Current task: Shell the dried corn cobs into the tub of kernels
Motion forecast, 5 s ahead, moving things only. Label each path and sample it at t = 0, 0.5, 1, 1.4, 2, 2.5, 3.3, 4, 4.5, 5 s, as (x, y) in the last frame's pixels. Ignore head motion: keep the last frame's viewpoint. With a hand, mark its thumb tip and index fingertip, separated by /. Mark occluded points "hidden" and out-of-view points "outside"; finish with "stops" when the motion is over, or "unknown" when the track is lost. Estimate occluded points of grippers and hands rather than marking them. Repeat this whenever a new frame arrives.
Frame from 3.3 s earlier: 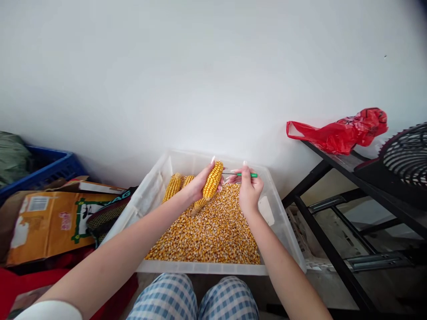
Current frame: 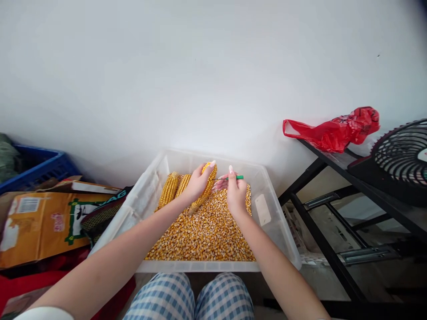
dried yellow corn cob: (208, 180) (208, 181) (208, 183) (206, 182) (206, 181) (208, 181) (207, 180) (208, 180) (200, 176) (202, 176)
green-handled screwdriver: (231, 178) (231, 177) (229, 177) (228, 175) (227, 179) (228, 179) (225, 178) (226, 178) (222, 175) (220, 176)
left hand: (213, 165)/(214, 172) (215, 167)/(215, 172) (220, 173)/(218, 178) (212, 164)/(214, 172) (212, 166)/(213, 171) (219, 173)/(218, 174) (214, 167)/(214, 171) (218, 174)/(215, 174) (204, 160)/(206, 167) (204, 159)/(205, 168)
right hand: (232, 170)/(222, 178) (232, 169)/(223, 178) (228, 168)/(223, 179) (230, 167)/(222, 175) (228, 171)/(219, 178) (228, 168)/(222, 180) (225, 171)/(218, 179) (223, 171)/(219, 181) (226, 168)/(217, 175) (221, 172)/(212, 175)

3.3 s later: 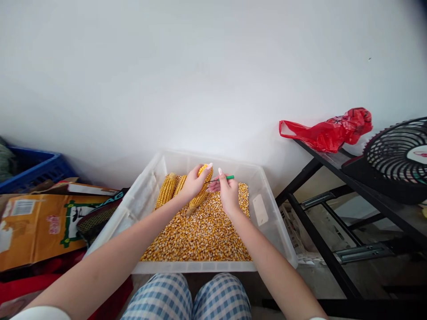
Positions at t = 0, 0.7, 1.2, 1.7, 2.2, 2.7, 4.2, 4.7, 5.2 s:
green-handled screwdriver: (222, 179) (223, 179) (218, 176) (216, 177) (220, 178) (219, 179) (220, 178) (214, 182) (213, 180)
left hand: (211, 168)/(212, 172) (215, 175)/(212, 175) (201, 161)/(203, 168) (201, 160)/(202, 169) (212, 170)/(212, 175) (213, 170)/(212, 176) (209, 165)/(210, 174) (206, 164)/(206, 169) (201, 161)/(206, 169)
right hand: (222, 172)/(215, 180) (220, 172)/(216, 182) (223, 169)/(214, 176) (217, 173)/(209, 176) (220, 173)/(212, 179) (219, 171)/(213, 179) (219, 173)/(213, 178) (212, 182)/(210, 184) (213, 181)/(212, 185)

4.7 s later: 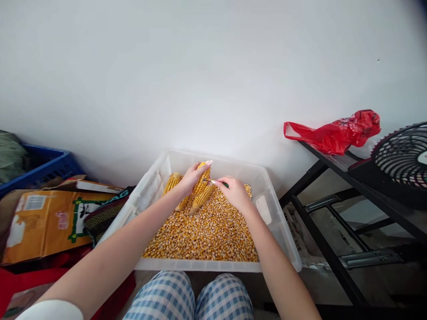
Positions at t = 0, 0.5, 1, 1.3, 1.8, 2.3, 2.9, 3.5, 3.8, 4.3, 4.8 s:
green-handled screwdriver: (218, 182) (217, 179) (218, 181) (216, 185) (216, 187) (219, 187) (213, 190) (208, 192) (213, 192) (215, 190) (215, 187)
left hand: (210, 164)/(210, 168) (206, 160)/(210, 169) (207, 162)/(213, 170) (210, 164)/(211, 172) (214, 172)/(211, 179) (215, 175)/(212, 183) (205, 160)/(209, 169) (205, 161)/(205, 170) (212, 167)/(208, 176) stops
right hand: (216, 182)/(214, 184) (217, 181)/(216, 185) (217, 181)/(216, 185) (215, 183)/(215, 189) (214, 186)/(214, 195) (216, 187)/(214, 193) (210, 189)/(210, 196) (206, 190)/(207, 196) (208, 192)/(212, 202) (210, 191)/(214, 201) (211, 188)/(211, 195)

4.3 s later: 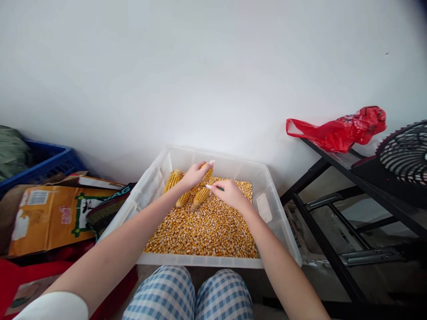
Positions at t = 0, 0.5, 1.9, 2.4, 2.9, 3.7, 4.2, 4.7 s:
dried yellow corn cob: (204, 178) (201, 178) (201, 177) (200, 177) (199, 176) (204, 179) (201, 170) (200, 170)
green-handled screwdriver: (216, 187) (216, 184) (217, 186) (209, 182) (222, 174) (216, 175) (216, 180) (215, 182)
left hand: (213, 164)/(209, 173) (212, 161)/(210, 170) (204, 158)/(208, 169) unknown
right hand: (211, 187)/(215, 197) (212, 185)/(212, 192) (213, 187)/(217, 196) (208, 183)/(208, 187) (218, 173)/(215, 183) (205, 180)/(208, 182) (215, 179)/(215, 187) (212, 183)/(212, 189)

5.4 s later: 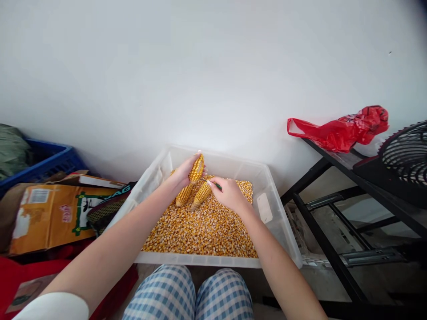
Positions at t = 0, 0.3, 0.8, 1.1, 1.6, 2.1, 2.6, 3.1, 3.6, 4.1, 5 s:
dried yellow corn cob: (197, 169) (197, 169) (197, 170) (197, 169) (206, 173) (202, 174) (200, 172) (203, 173) (207, 176) (202, 173) (209, 181)
green-handled screwdriver: (215, 184) (214, 184) (214, 185) (212, 184) (215, 188) (218, 184) (213, 185) (217, 186) (216, 187) (216, 186) (205, 204)
left hand: (201, 153)/(204, 161) (199, 151)/(203, 161) (199, 153)/(203, 162) (199, 153)/(202, 162) (214, 162)/(213, 166) (209, 157)/(208, 163) (205, 154)/(206, 161) (211, 160)/(210, 165) (217, 167)/(215, 169) (208, 157)/(207, 163) (222, 163)/(220, 166)
right hand: (211, 184)/(207, 184) (210, 184)/(205, 183) (211, 184)/(205, 183) (209, 185)/(204, 184) (209, 190)/(207, 195) (213, 185)/(211, 190) (210, 185)/(206, 188) (211, 187)/(210, 192) (211, 188)/(209, 193) (211, 187)/(210, 192) (202, 206)/(203, 210)

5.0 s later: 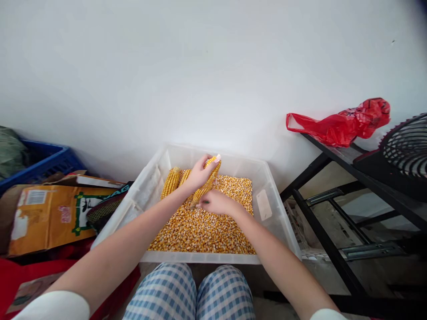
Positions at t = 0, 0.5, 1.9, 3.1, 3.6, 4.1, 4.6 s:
dried yellow corn cob: (207, 179) (199, 171) (205, 176) (194, 171) (202, 172) (200, 170) (199, 169)
green-handled screwdriver: (203, 202) (217, 179) (213, 186) (210, 185) (214, 185) (210, 184) (212, 187)
left hand: (219, 160)/(217, 164) (201, 152)/(205, 161) (217, 170)/(213, 168) (196, 152)/(192, 158) (212, 159)/(208, 162) unknown
right hand: (200, 204)/(202, 208) (211, 180)/(210, 185) (206, 191)/(207, 194) (206, 185)/(204, 190) (207, 188)/(207, 191) (205, 184)/(204, 189) (205, 189)/(205, 193)

